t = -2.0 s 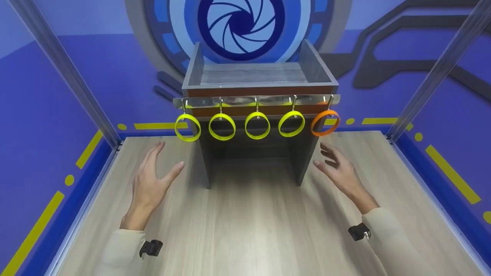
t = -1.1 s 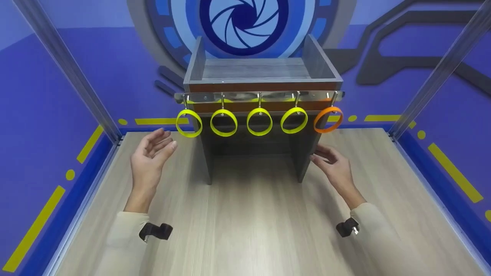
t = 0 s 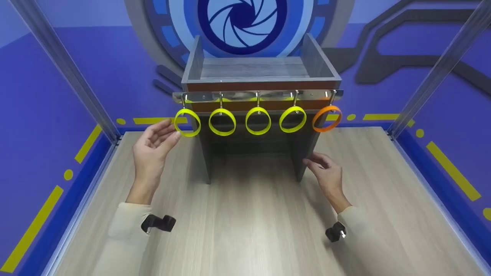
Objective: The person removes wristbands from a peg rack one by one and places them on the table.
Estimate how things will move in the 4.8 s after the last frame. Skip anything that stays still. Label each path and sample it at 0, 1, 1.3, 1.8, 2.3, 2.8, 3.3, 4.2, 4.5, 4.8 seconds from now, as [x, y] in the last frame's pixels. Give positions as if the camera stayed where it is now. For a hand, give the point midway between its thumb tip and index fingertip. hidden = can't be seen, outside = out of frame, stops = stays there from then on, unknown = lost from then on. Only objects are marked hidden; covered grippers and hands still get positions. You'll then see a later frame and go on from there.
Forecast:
yellow wristband: [186, 123] [188, 124] [190, 123] [184, 118] [175, 118] [172, 129] [172, 147] [181, 178] [188, 182] [191, 185]
left hand: [178, 131] [181, 129] [182, 127] [176, 123] [166, 123] [162, 135] [164, 153] [174, 181] [182, 184] [185, 186]

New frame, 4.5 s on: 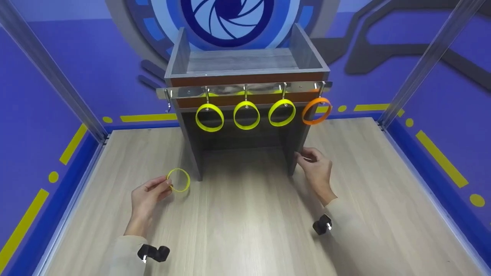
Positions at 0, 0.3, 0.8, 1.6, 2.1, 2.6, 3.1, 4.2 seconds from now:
yellow wristband: [178, 180] [182, 183] [186, 187] stops
left hand: [172, 182] [176, 184] [178, 187] [180, 188] [182, 174] [191, 157] [196, 138] [204, 129]

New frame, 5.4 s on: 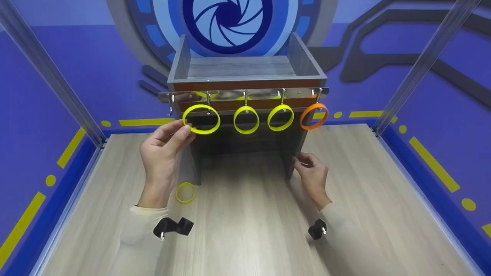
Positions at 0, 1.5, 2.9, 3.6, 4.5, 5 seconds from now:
yellow wristband: [201, 120] [173, 152] [164, 186] [165, 193] stops
left hand: [191, 129] [165, 160] [157, 191] [156, 197] [158, 200] [163, 187]

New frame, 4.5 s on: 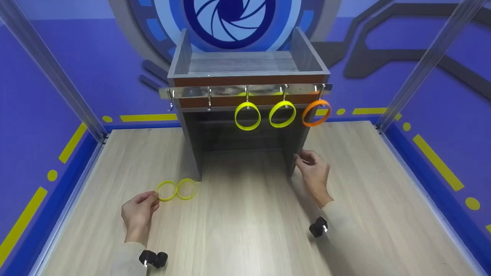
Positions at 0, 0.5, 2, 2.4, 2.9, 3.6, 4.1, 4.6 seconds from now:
left hand: [159, 195] [164, 183] [219, 141] [226, 134] [237, 127] [241, 121] [242, 120] [233, 126]

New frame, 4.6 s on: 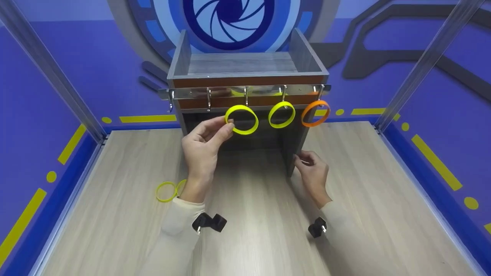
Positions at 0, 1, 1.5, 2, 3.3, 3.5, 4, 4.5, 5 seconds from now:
yellow wristband: [242, 120] [202, 146] [172, 160] [152, 178] [144, 192] stops
left hand: [233, 126] [195, 153] [166, 166] [145, 181] [137, 197] [137, 198] [136, 198] [146, 185] [175, 168]

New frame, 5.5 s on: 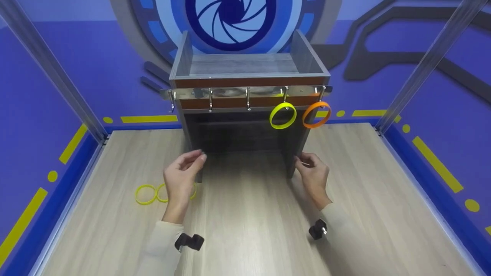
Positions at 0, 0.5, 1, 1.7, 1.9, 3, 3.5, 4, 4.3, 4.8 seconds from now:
yellow wristband: [282, 116] [282, 116] [282, 116] [282, 116] [282, 116] [284, 117] [287, 116] [284, 120] [276, 124] [240, 141]
left hand: [206, 157] [232, 145] [252, 135] [267, 128] [270, 127] [276, 122] [278, 120] [274, 125] [266, 130] [230, 148]

